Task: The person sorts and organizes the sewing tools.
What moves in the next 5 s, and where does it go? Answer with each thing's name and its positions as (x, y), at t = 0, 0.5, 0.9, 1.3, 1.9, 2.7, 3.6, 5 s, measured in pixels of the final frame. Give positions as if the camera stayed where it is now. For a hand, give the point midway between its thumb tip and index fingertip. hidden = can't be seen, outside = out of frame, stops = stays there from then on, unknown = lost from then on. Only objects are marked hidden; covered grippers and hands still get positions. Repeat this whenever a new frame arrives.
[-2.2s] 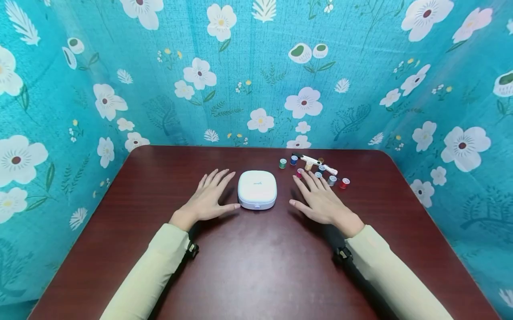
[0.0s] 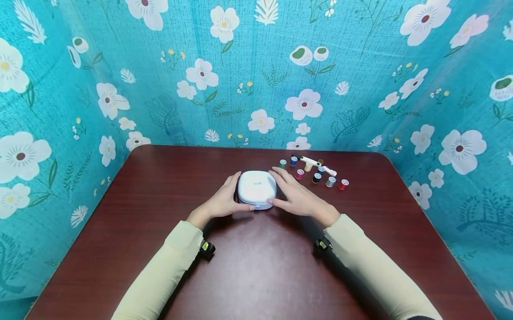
right hand: (273, 186) (267, 188) (264, 190) stops

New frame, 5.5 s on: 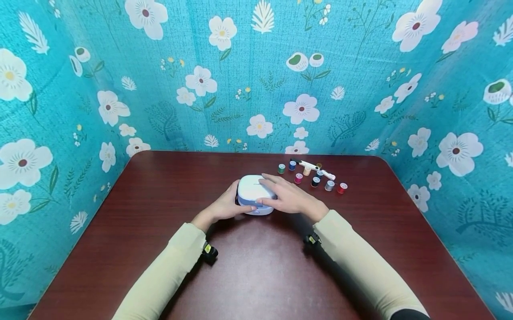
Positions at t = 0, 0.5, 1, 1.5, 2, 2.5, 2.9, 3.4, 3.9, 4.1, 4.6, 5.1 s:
right hand: (262, 191) (263, 186) (265, 183) (273, 179) (275, 172) (279, 168) (279, 169) (281, 165) (280, 163) stops

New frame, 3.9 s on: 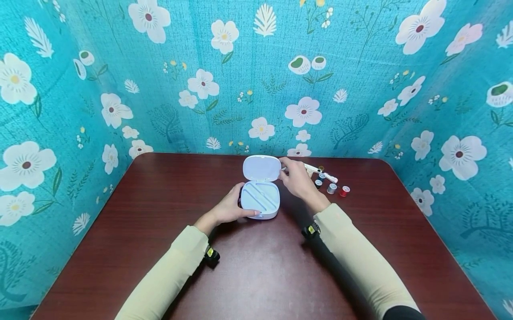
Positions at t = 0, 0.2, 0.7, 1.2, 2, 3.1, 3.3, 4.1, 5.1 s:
right hand: (282, 165) (282, 164) (282, 161) (280, 162) (282, 163) (271, 181) (267, 187) (262, 197) (263, 198)

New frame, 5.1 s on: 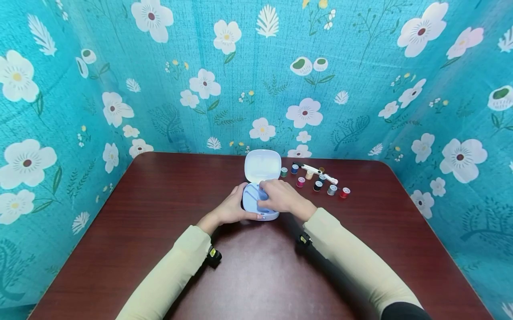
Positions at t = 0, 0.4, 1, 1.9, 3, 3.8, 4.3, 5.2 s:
pale blue divided tray: (261, 198) (262, 198) (262, 196) (263, 195) (265, 198) (265, 198) (267, 203) (269, 214)
right hand: (263, 198) (264, 198) (265, 196) (267, 193) (267, 199) (269, 197) (273, 202) (273, 211)

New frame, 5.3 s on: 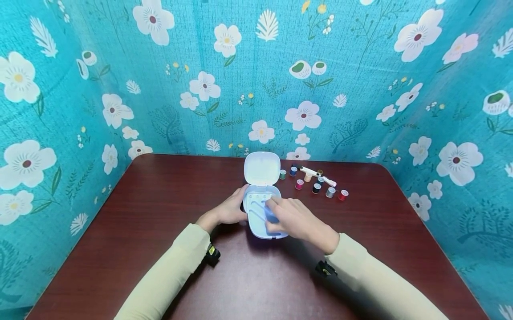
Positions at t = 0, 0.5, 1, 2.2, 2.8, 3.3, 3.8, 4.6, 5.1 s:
pale blue divided tray: (268, 219) (267, 233) (265, 246) stops
right hand: (271, 215) (270, 229) (268, 244) (265, 251) (263, 246) (273, 231) (288, 214) (309, 201) (325, 195)

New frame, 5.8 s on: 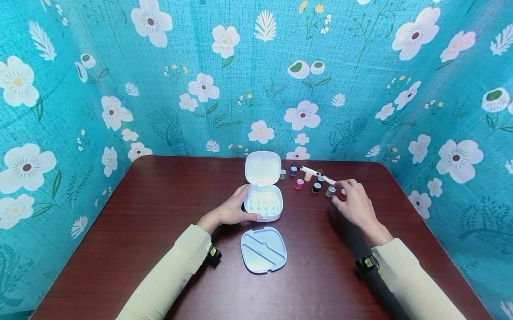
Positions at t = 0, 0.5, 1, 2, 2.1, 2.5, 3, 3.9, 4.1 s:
red thread spool: (342, 194) (342, 194) (342, 194) (342, 195) (341, 196) (340, 198) (334, 199) (316, 195) (313, 194)
right hand: (340, 191) (347, 187) (351, 187) (346, 194) (347, 195) (345, 196) (339, 197) (320, 194) (316, 193)

